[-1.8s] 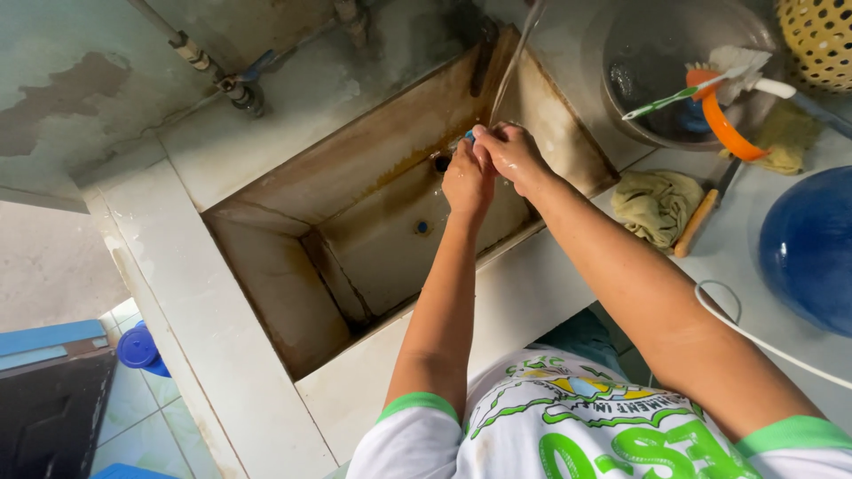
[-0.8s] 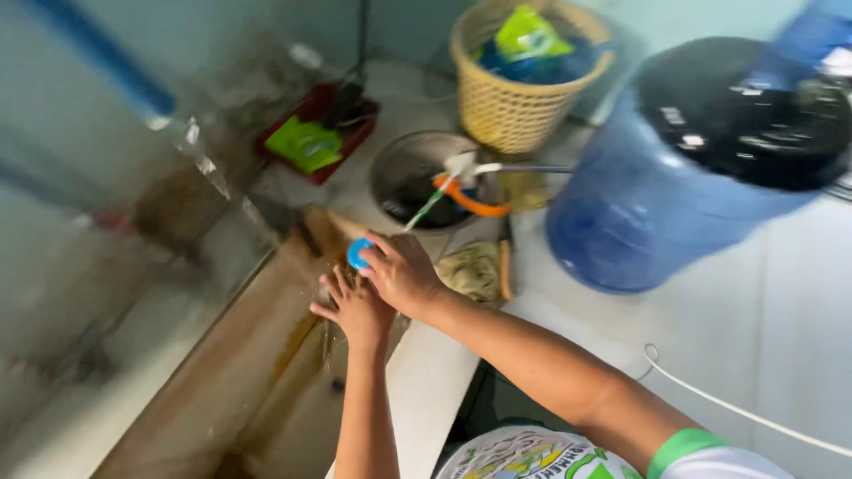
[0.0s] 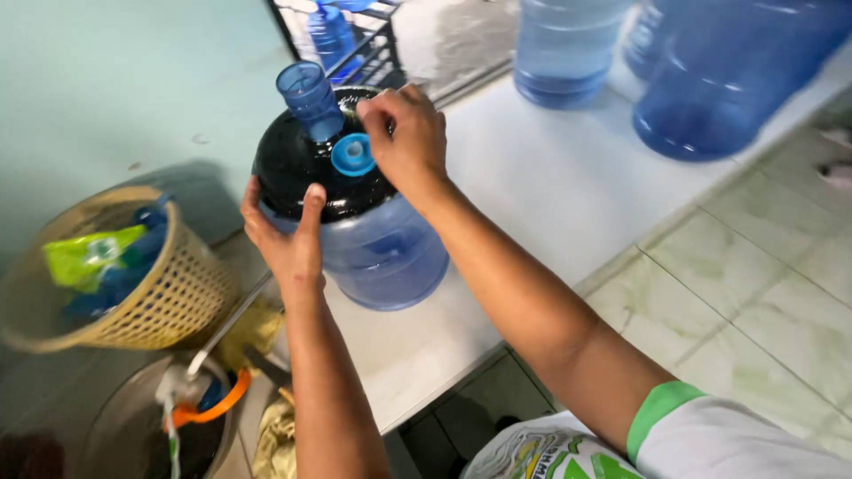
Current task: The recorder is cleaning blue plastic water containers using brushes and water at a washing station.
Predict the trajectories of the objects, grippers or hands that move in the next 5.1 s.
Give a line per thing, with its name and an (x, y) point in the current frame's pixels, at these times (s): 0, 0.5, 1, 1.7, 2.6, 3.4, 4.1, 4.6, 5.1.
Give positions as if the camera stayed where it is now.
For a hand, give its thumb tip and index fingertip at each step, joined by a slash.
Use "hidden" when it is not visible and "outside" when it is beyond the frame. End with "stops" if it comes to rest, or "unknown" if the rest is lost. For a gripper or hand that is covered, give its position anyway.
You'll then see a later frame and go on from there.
small light blue bottle cap: (354, 154) (639, 43) (639, 43) (639, 43) hidden hidden hidden hidden hidden
translucent blue water jug with black top: (353, 200) (555, 109) (611, 73) outside stops
left hand: (320, 190)/(251, 179) (535, 115)/(476, 90) (609, 119)/(536, 79) (609, 128)/(546, 91) (447, 352)/(432, 316) outside outside outside outside
right hand: (365, 105)/(371, 110) (563, 106)/(583, 69) (634, 85)/(650, 49) (628, 112)/(664, 70) (451, 349)/(440, 314) outside outside outside outside

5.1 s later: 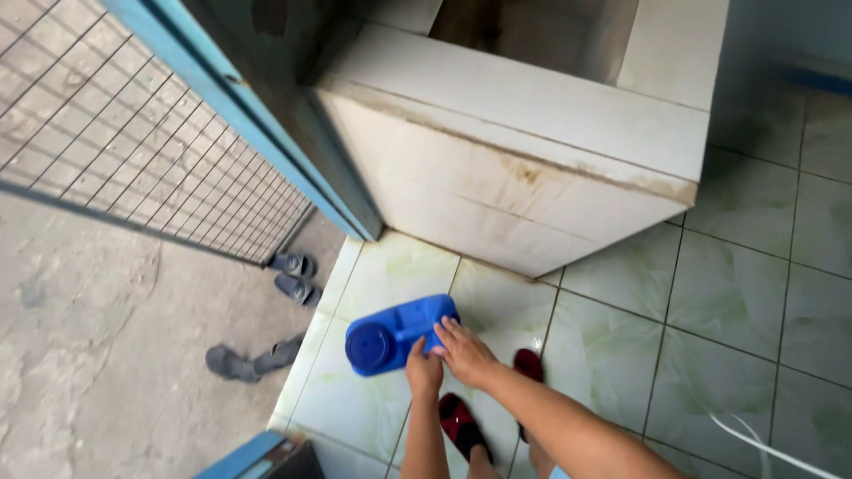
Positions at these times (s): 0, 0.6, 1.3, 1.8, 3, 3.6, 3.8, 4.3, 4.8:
dark blue plastic jerrycan: (402, 334) (398, 315) (437, 343) (832, 137) outside outside outside outside outside
large dark blue screw lid: (369, 346) (369, 346) (535, 320) hidden hidden hidden hidden hidden hidden
left hand: (436, 344)/(424, 335) (408, 306)/(414, 314) (425, 326)/(405, 283) (829, 129)/outside outside outside outside outside unknown
right hand: (439, 347)/(439, 320) (447, 333)/(444, 310) (449, 292)/(511, 206) unknown

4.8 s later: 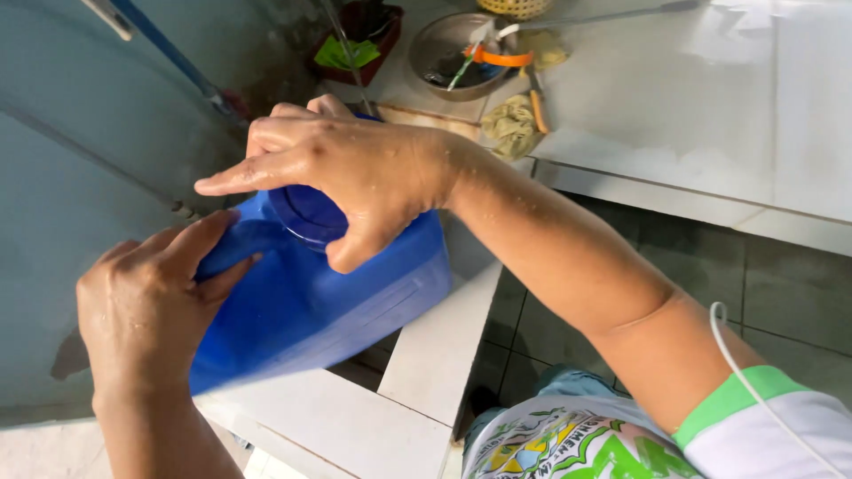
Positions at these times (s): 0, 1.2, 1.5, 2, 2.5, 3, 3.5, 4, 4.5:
dark blue plastic jerrycan: (313, 286) (403, 280) (398, 284) (387, 254) (398, 248) (397, 239) (392, 231) (398, 245) (386, 260)
large dark blue screw lid: (317, 206) (535, 157) stops
green and white toothbrush: (463, 69) (479, 125) (496, 95) (524, 76) hidden hidden hidden hidden hidden
steel wool scourer: (439, 76) (439, 76) (439, 76) (452, 82) (352, 176) (352, 164) (369, 139) (371, 148) (338, 217)
left hand: (251, 257)/(220, 217) (362, 302)/(345, 314) (373, 304)/(334, 311) (360, 230)/(359, 250) (338, 239)/(351, 249) (361, 260)/(376, 275) (347, 250)/(355, 259) (356, 257)/(363, 260) (352, 278)/(368, 293)
right hand: (329, 252)/(209, 182) (474, 142)/(473, 141) (481, 118)/(476, 105) (476, 130)/(461, 117) (364, 222)/(359, 210) (379, 209)/(385, 206) (403, 186)/(396, 183) (408, 200)/(403, 198) (375, 247)/(367, 243)

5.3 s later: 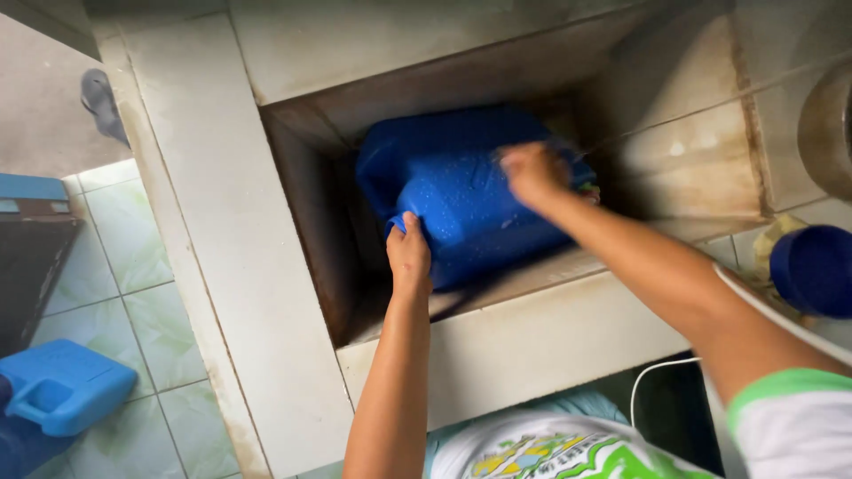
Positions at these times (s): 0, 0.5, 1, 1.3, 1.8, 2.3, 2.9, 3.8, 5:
dark blue plastic jerrycan: (466, 193) (470, 182) (468, 172) (470, 162) (471, 165) (495, 187) (489, 198) (454, 170) (504, 201)
steel wool scourer: (506, 157) (423, 218) (451, 194) (465, 203) (546, 126) (562, 133) (505, 170) hidden (709, 52)
left hand: (407, 215)/(420, 220) (387, 206)/(423, 200) (421, 194)/(450, 194) (424, 182)/(459, 210) (466, 199)/(463, 204) (413, 186)/(412, 205) (410, 160)/(435, 175) (287, 43)/(382, 62) (448, 168)/(447, 197)
right hand: (510, 169)/(505, 164) (431, 220)/(430, 210) (439, 201)/(438, 201) (477, 201)/(473, 198) (515, 101)/(519, 111) (537, 124)/(538, 123) (505, 173)/(516, 158) (643, 91)/(628, 89) (709, 70)/(708, 41)

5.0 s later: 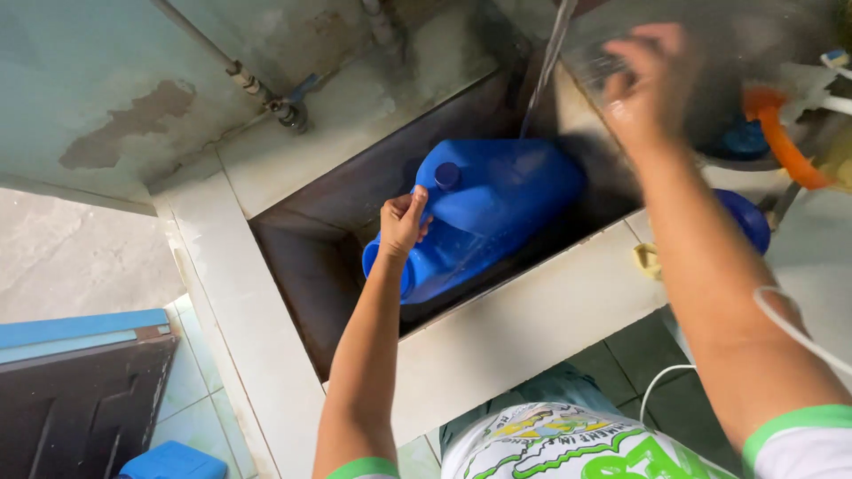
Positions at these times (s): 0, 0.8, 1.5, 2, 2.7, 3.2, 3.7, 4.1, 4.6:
dark blue plastic jerrycan: (477, 213) (484, 262) (490, 225) (475, 204) (474, 202) (470, 193) (465, 179) (484, 167) (494, 190)
steel wool scourer: (608, 69) (440, 209) (499, 165) (502, 175) (501, 185) (473, 192) (455, 180) (474, 151) (683, 73)
left hand: (424, 188)/(429, 214) (393, 256)/(412, 275) (461, 167)/(482, 188) (439, 162)/(431, 163) (431, 161)/(440, 167) (406, 157)/(445, 153) (382, 149)/(451, 140) (397, 130)/(460, 122) (479, 159)/(452, 150)
right hand: (624, 84)/(613, 62) (447, 209)/(448, 203) (509, 171)/(518, 154) (493, 189)/(492, 188) (489, 199)/(486, 200) (476, 206)/(470, 198) (450, 200)/(440, 191) (475, 164)/(467, 154) (724, 51)/(761, 31)

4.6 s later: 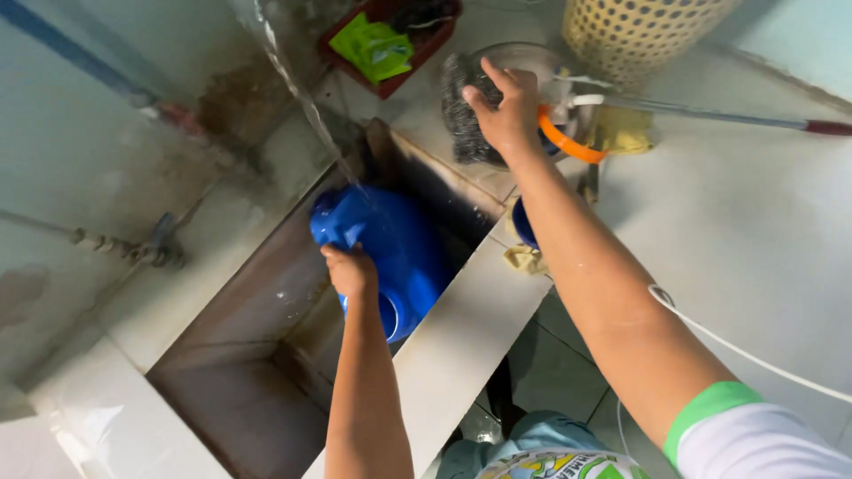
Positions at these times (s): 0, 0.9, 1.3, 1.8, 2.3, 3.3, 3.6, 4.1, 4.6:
dark blue plastic jerrycan: (383, 259) (376, 248) (347, 271) (337, 270) (344, 274) (345, 287) (351, 291) (352, 285) (344, 261)
orange scrub brush: (564, 140) (531, 101) (373, 203) (336, 261) (327, 250) (292, 268) (277, 256) (298, 285) (310, 305)
left hand: (356, 241)/(329, 245) (334, 226)/(320, 235) (294, 260)/(313, 263) (306, 261)/(305, 268) (309, 262)/(310, 277) (309, 275)/(307, 267) (310, 278)/(316, 264) (298, 285)/(326, 269) (361, 313)/(326, 284)
right hand: (472, 91)/(486, 71) (540, 89)/(539, 88) (396, 199)/(393, 186) (348, 264)/(339, 256) (337, 253)/(330, 245) (310, 263)/(307, 253) (294, 258)/(288, 249) (316, 281)/(311, 271) (340, 299)/(325, 288)

